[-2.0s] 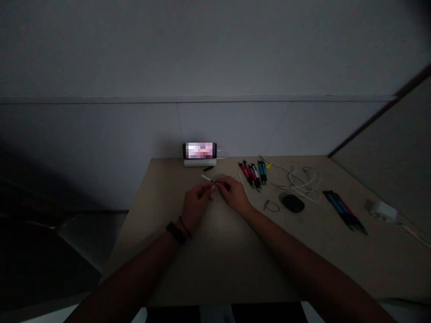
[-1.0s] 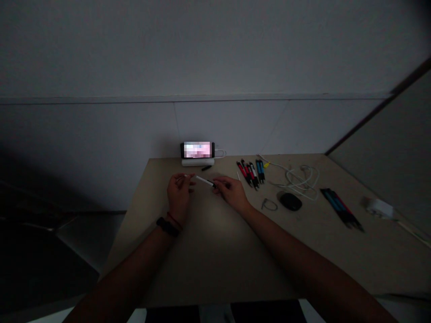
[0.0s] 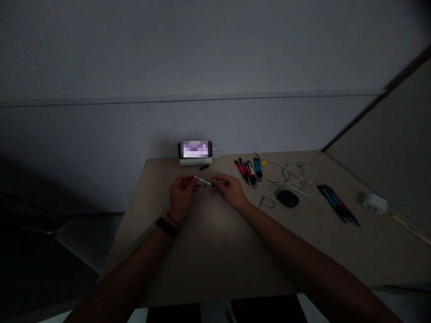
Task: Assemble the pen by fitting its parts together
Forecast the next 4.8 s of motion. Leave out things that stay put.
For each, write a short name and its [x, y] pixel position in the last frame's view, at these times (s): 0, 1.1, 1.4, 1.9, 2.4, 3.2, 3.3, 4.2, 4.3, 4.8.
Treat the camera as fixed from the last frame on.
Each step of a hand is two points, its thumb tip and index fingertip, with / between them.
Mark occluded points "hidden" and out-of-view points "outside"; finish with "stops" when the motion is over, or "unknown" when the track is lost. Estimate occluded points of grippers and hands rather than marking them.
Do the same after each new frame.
white pen barrel with black end: [206, 181] [194, 183] [195, 185] [199, 190] [197, 189] [195, 188] [195, 188] [196, 188] [197, 189] [199, 190]
thin white ink refill: [236, 177] [236, 177] [236, 177] [236, 177] [236, 177] hidden hidden hidden hidden [219, 177]
left hand: [198, 179]/[195, 178] [197, 181]/[199, 180] [202, 184]/[203, 184] [211, 189]/[212, 188] [208, 187]/[206, 192] [205, 185]/[203, 192] [205, 185]/[203, 192] [205, 185]/[204, 192] [206, 186]/[204, 193] [209, 188]/[207, 194]
right hand: [211, 181]/[210, 181] [214, 186]/[209, 187] [216, 185]/[213, 188] [209, 189]/[212, 187] [214, 181]/[215, 183] [236, 177]/[236, 176] [236, 177]/[235, 175] [235, 181]/[232, 182] [235, 182]/[231, 182] [229, 179]/[223, 178]

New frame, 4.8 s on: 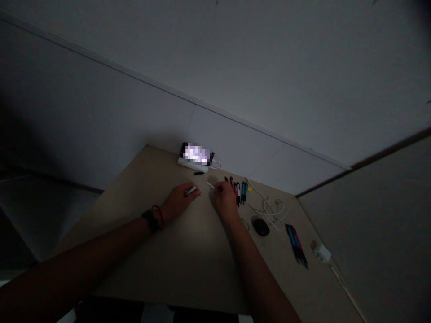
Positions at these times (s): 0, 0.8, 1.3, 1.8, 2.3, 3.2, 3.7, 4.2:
thin white ink refill: [211, 186] [207, 196] [209, 191] [215, 189] [211, 188] [204, 185] [201, 183] [198, 179]
left hand: [201, 193]/[196, 198] [204, 200]/[195, 205] [200, 191]/[196, 196] [201, 191]/[198, 195] [203, 199]/[197, 205] [204, 199]/[208, 197] [201, 193]/[203, 193] [200, 187]/[192, 198]
right hand: [218, 192]/[213, 188] [203, 196]/[204, 196] [220, 182]/[218, 183] [211, 189]/[211, 184] [219, 186]/[218, 182] [202, 194]/[195, 193] [197, 194]/[198, 183] [198, 194]/[199, 192]

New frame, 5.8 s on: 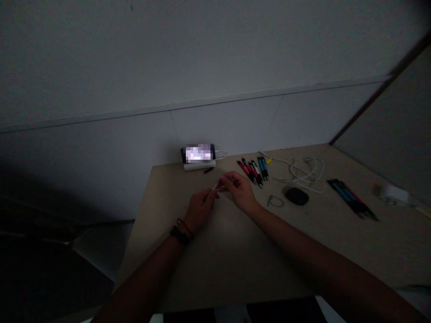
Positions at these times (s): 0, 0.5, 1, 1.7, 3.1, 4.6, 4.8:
white pen barrel with black end: [211, 191] [211, 191] [211, 191] [211, 191] [202, 187] stops
left hand: [216, 191]/[218, 201] [216, 191]/[218, 201] [217, 191]/[218, 201] [217, 192]/[218, 201] [208, 186]/[210, 190] [210, 189]/[210, 199] [209, 189]/[211, 198]
right hand: [222, 179]/[221, 183] [220, 181]/[220, 185] [219, 182]/[220, 185] [218, 182]/[220, 184] [231, 182]/[231, 182] [210, 175]/[210, 172] [211, 175]/[210, 173]

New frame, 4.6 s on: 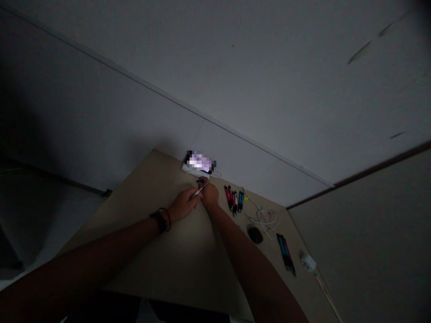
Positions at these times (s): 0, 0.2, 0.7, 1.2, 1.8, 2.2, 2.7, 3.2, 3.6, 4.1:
black pen grip section: [200, 181] [200, 182] [205, 194] [213, 198] [227, 195] [236, 194] [237, 194] [229, 195] [220, 198] [219, 197]
left hand: [202, 196]/[197, 204] [202, 195]/[198, 203] [199, 192]/[198, 199] [201, 193]/[198, 197] [203, 196]/[199, 195] [204, 200]/[201, 196] [204, 201]/[203, 197] [204, 201]/[202, 198] [201, 198]/[200, 201] [204, 199]/[199, 203]
right hand: [200, 184]/[200, 181] [201, 184]/[200, 182] [206, 193]/[203, 196] [202, 195]/[200, 193] [219, 189]/[212, 192] [227, 190]/[220, 189] [228, 191]/[220, 190] [221, 191]/[213, 191] [212, 195]/[204, 196] [209, 195]/[204, 195]

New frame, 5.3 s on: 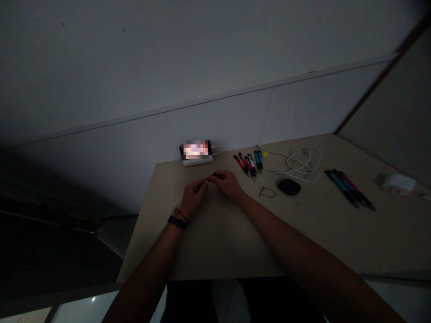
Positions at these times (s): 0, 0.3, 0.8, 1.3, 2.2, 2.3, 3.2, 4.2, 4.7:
right hand: [207, 177]/[213, 181] [209, 176]/[207, 173] [209, 174]/[209, 176] [210, 174]/[207, 173] [210, 174]/[209, 176] [210, 174]/[207, 174] [208, 175]/[216, 182] [209, 173]/[210, 178] [213, 171]/[212, 174]

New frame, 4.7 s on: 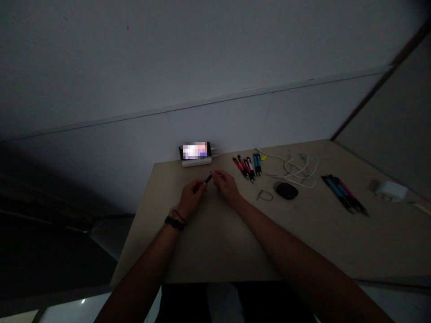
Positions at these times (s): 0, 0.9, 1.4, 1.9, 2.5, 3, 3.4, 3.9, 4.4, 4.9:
black pen grip section: [209, 178] [207, 183] [201, 180] [196, 178] [200, 178] [207, 182] stops
left hand: [207, 185]/[206, 185] [213, 193]/[212, 190] [211, 189]/[208, 187] [208, 186]/[204, 187] [201, 182]/[207, 184] [208, 186]/[212, 186] [209, 186]/[213, 184] [207, 185]/[210, 190] [209, 187]/[212, 186] [207, 186]/[211, 196]
right hand: [212, 172]/[211, 176] [217, 171]/[208, 176] [215, 172]/[207, 177] [205, 184]/[205, 186] [210, 178]/[213, 180] [215, 174]/[216, 175] [212, 176]/[212, 177] [211, 177]/[212, 179] [212, 176]/[216, 182] [212, 176]/[211, 177]

